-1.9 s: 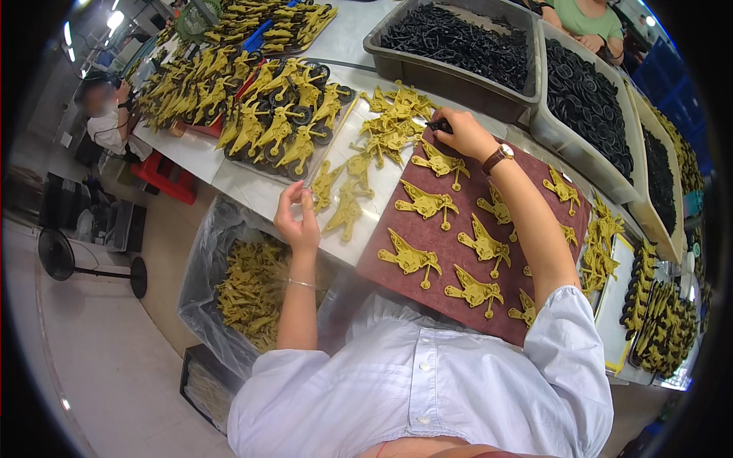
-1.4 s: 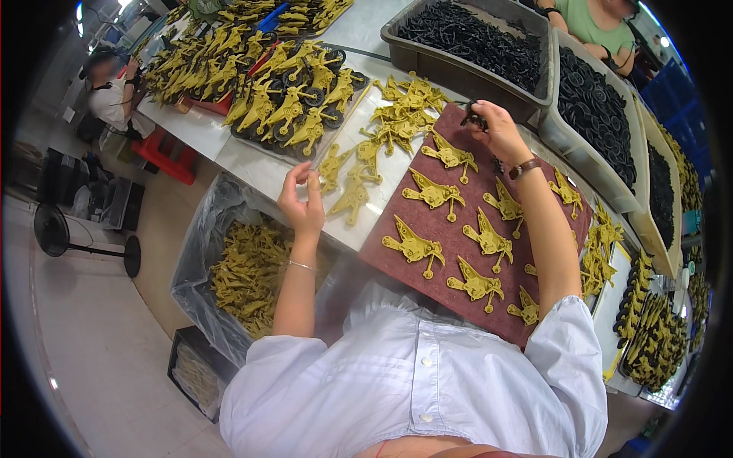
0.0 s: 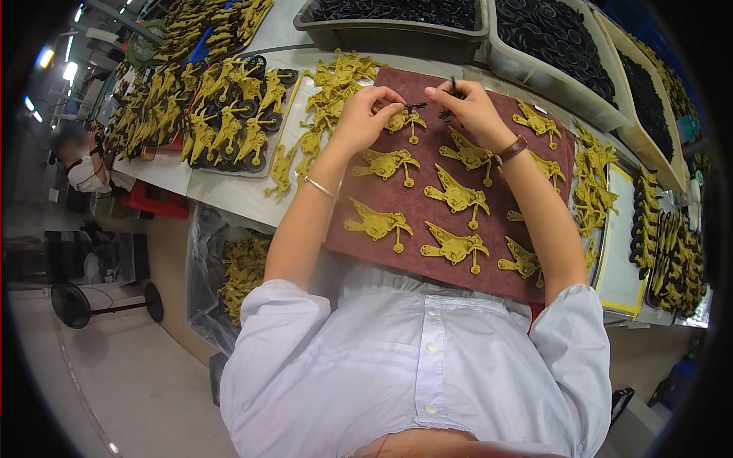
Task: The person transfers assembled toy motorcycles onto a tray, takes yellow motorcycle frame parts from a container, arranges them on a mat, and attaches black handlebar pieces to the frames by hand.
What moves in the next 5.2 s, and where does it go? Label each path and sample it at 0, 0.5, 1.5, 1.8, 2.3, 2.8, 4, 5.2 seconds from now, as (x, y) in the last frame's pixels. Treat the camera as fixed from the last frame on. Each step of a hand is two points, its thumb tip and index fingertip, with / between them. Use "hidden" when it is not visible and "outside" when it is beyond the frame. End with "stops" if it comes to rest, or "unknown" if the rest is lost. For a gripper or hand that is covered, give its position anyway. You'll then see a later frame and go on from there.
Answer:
bunch of black handlebar pieces: (451, 101) (433, 99) (443, 113) (441, 124) hidden hidden (442, 178) (427, 192)
black handlebar piece: hidden hidden hidden hidden hidden hidden (425, 176) (390, 206)
left hand: (402, 111)/(401, 107) (392, 126)/(397, 96) (409, 126)/(418, 96) (398, 135)/(401, 118) (379, 177)/(390, 153) (377, 178)/(394, 149) (420, 192)/(422, 174) (373, 231)/(372, 207)
right hand: (428, 94)/(434, 103) (420, 107)/(421, 98) (427, 125)/(426, 120) (422, 135)/(423, 130) (404, 138)/(410, 132) (411, 146)/(406, 140) (423, 198)/(415, 164) (404, 205)/(408, 199)

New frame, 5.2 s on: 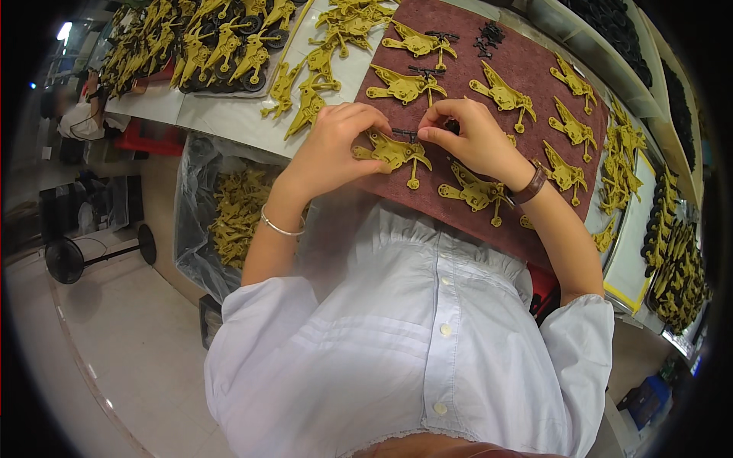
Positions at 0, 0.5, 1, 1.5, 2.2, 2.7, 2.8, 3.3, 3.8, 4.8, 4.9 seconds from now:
bunch of black handlebar pieces: (451, 125) (443, 135) (504, 177) (551, 194) (529, 187) (562, 95) (558, 86) (543, 81) (556, 108) hidden hidden
black handlebar piece: hidden hidden hidden (511, 191) (496, 181) (527, 81) stops
left hand: (384, 162)/(385, 133) (385, 166)/(415, 149) (453, 181)/(467, 156) (498, 197)/(497, 184) (469, 178)/(487, 150) (483, 101)/(499, 84) (486, 95)/(498, 77) (483, 93)/(521, 86) (491, 106)/(519, 88) (474, 138)/(493, 117) (474, 139)/(490, 115)
right hand: (423, 135)/(428, 130) (428, 140)/(433, 132) (501, 130)/(483, 142) (528, 181)/(519, 180) (507, 185)/(506, 180) (539, 87)/(538, 87) (532, 78)/(532, 79) (521, 80)/(520, 81) (546, 97)/(539, 77) (513, 123)/(512, 107) (510, 123)/(509, 108)

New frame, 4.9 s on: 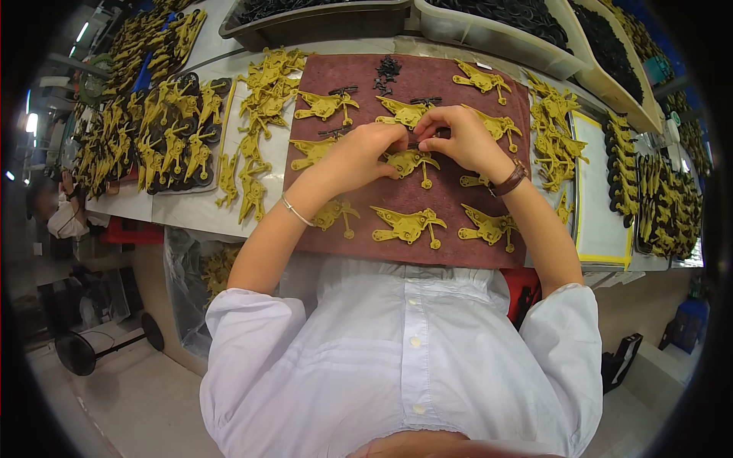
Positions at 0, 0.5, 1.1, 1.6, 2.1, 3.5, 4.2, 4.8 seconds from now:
black handlebar piece: hidden hidden (447, 177) (439, 196) (416, 208) (424, 204) stops
left hand: (395, 175)/(401, 148) (396, 176)/(398, 148) (420, 202)/(419, 177) (401, 242)/(414, 211) (396, 240)/(397, 224) (321, 211)/(313, 198) (317, 207)/(310, 197) (322, 210)/(315, 200)
right hand: (425, 147)/(421, 133) (422, 148)/(424, 134) (456, 184)/(445, 168) (443, 211)/(440, 195) (427, 215)/(421, 201) (360, 22)/outside (363, 3)/outside outside

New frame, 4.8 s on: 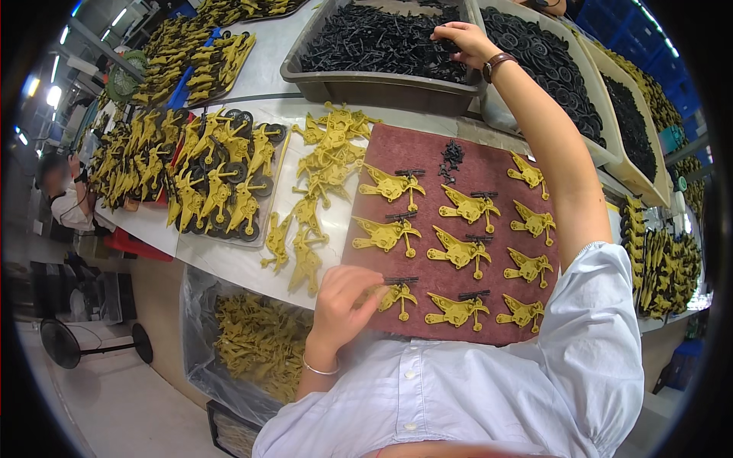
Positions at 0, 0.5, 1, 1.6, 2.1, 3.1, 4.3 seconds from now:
large handful of black handlebar pieces: (450, 48) (401, 101) (388, 139) (393, 140) (396, 146) stops
small bunch of black handlebar pieces: hidden hidden hidden hidden (420, 130) (421, 122) (528, 255)
left hand: (382, 291)/(377, 283) (378, 291)/(374, 282) (381, 292)/(377, 284) (382, 293)/(377, 286) (384, 294)/(380, 286) (393, 285)/(389, 276) (517, 212)/(515, 201)
right hand: (435, 31)/(435, 34) (397, 100)/(392, 91) (395, 156)/(385, 139) (398, 151)/(387, 125) (420, 141)/(410, 123) (430, 115)/(424, 108) (534, 224)/(528, 232)

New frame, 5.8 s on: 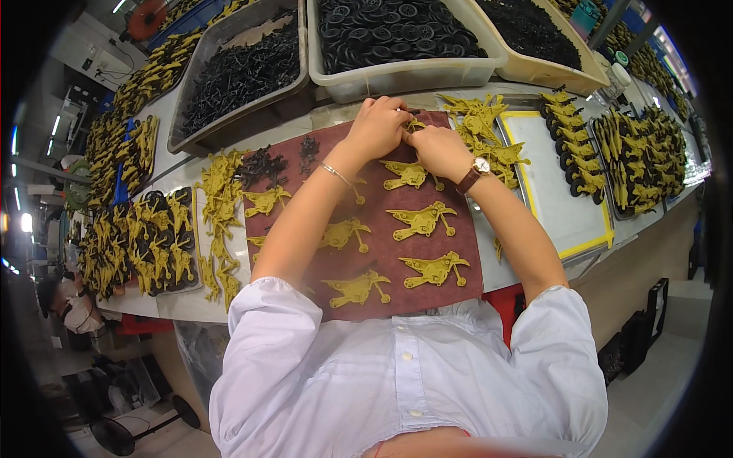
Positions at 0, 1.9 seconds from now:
left hand: (400, 128)/(410, 121) (413, 184)/(407, 163)
right hand: (422, 150)/(407, 142) (423, 156)/(421, 150)

